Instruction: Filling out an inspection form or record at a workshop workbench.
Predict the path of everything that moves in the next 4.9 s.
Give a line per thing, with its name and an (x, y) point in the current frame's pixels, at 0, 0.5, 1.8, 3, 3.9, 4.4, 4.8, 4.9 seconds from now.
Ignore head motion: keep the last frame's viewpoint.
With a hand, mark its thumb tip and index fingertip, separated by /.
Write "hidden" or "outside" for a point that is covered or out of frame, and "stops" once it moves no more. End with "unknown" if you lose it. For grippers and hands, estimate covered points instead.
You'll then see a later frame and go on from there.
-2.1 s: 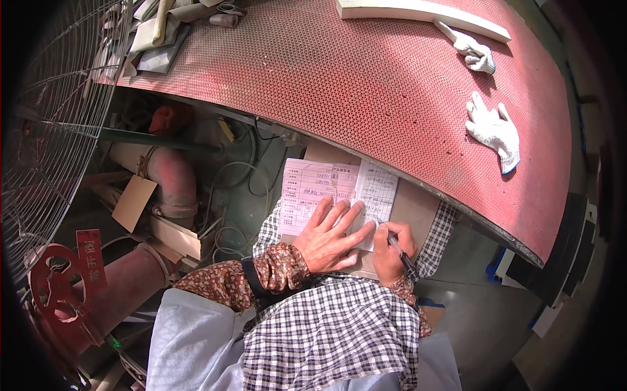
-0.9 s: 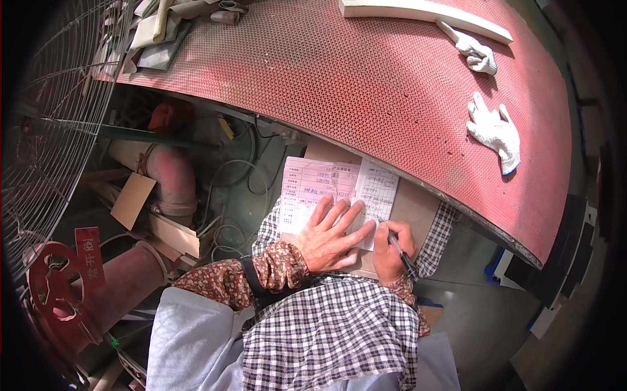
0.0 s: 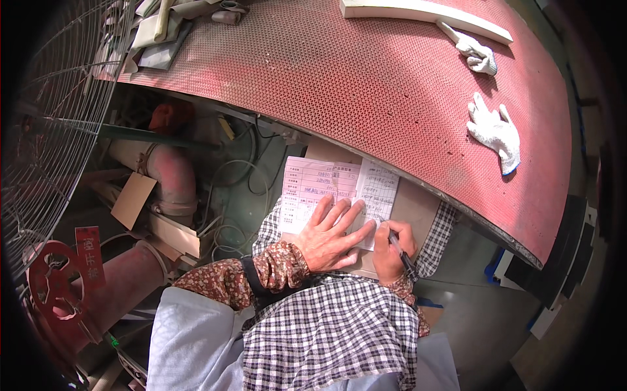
right hand: (383, 226)/(387, 228) (388, 225)/(392, 227) stops

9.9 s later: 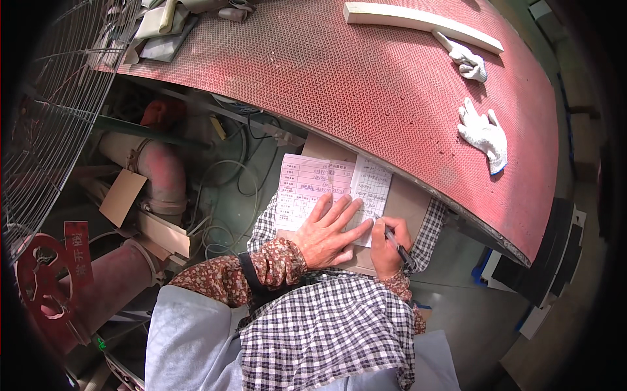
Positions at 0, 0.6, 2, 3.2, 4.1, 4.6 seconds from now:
right hand: (378, 221)/(382, 222) (378, 223)/(382, 224) (378, 222)/(382, 222) (385, 223)/(388, 225) (386, 223)/(387, 225) (391, 223)/(392, 226)

